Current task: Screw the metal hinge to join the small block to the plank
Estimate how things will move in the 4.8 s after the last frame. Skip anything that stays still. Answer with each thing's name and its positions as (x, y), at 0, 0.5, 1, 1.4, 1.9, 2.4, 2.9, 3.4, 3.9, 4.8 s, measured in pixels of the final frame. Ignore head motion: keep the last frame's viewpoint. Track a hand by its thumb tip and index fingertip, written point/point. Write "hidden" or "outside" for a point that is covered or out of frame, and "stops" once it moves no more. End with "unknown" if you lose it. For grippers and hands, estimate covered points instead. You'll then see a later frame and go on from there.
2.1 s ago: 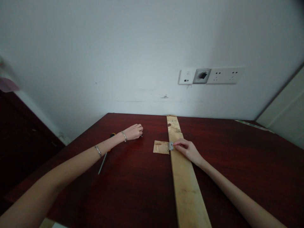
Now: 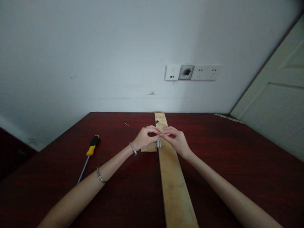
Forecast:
small silver screw: (160, 134) (163, 134) (163, 135) (163, 135) (163, 135) (163, 135) (163, 135) (163, 135) (159, 135) (154, 138)
left hand: (160, 137)/(161, 137) (153, 152)/(154, 136) (152, 156)/(154, 141) stops
right hand: (161, 135)/(160, 135) (164, 134)/(164, 135) (164, 134)/(164, 136) (164, 135)/(164, 136) (164, 135)/(164, 137) (164, 135)/(164, 137) (164, 136)/(164, 137) (164, 136)/(164, 137) (160, 133)/(159, 135) (155, 137)/(155, 138)

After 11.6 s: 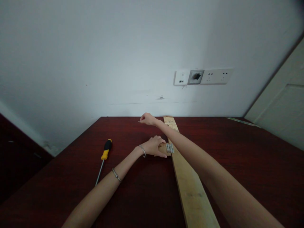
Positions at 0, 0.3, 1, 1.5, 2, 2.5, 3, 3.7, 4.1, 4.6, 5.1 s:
small silver screw: (140, 122) (157, 121) (177, 133) (174, 137) (171, 143) (170, 148) stops
right hand: (138, 122)/(139, 120) (158, 121)/(157, 122) (177, 132)/(175, 133) (173, 137)/(174, 137) (170, 143)/(171, 143) (170, 148)/(170, 148) stops

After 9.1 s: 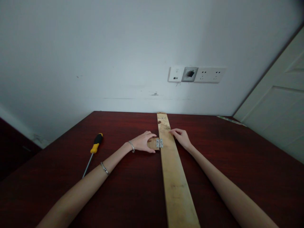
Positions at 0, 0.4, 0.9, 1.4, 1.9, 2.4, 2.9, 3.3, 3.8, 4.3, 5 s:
black and yellow screwdriver: (94, 151) (94, 151) (94, 151) (94, 151) (93, 153) (94, 152) (93, 153) (103, 130) (141, 115) (160, 127) (169, 125)
left hand: (154, 154)/(157, 137) (154, 155)/(156, 140) (146, 133)/(146, 132) (97, 130)/(96, 130) (100, 141)/(95, 142) (102, 142)/(96, 144) (101, 142)/(96, 143) (108, 118)/(106, 120) (146, 97)/(143, 94) (160, 114)/(159, 105) (172, 118)/(170, 106)
right hand: (172, 131)/(169, 133) (173, 130)/(170, 132) (174, 130)/(171, 132) (173, 132)/(170, 134) (173, 134)/(171, 135) (173, 134)/(170, 135) (172, 135)/(171, 137) (173, 134)/(171, 136) (186, 111)/(184, 102) (171, 123)/(170, 109) (169, 125)/(170, 112)

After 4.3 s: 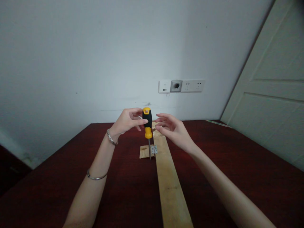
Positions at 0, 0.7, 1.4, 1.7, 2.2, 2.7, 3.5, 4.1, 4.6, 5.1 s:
black and yellow screwdriver: (149, 132) (155, 130) (159, 124) (158, 124) (156, 125) stops
left hand: (148, 122)/(148, 114) (157, 125)/(157, 115) (140, 125)/(142, 126) (135, 129)/(137, 130) stops
right hand: (157, 128)/(156, 117) (156, 130)/(156, 119) (161, 121)/(163, 114) (159, 122)/(161, 115) (157, 123)/(159, 116) (157, 124)/(158, 117) (157, 124)/(158, 117) (156, 126)/(159, 115) stops

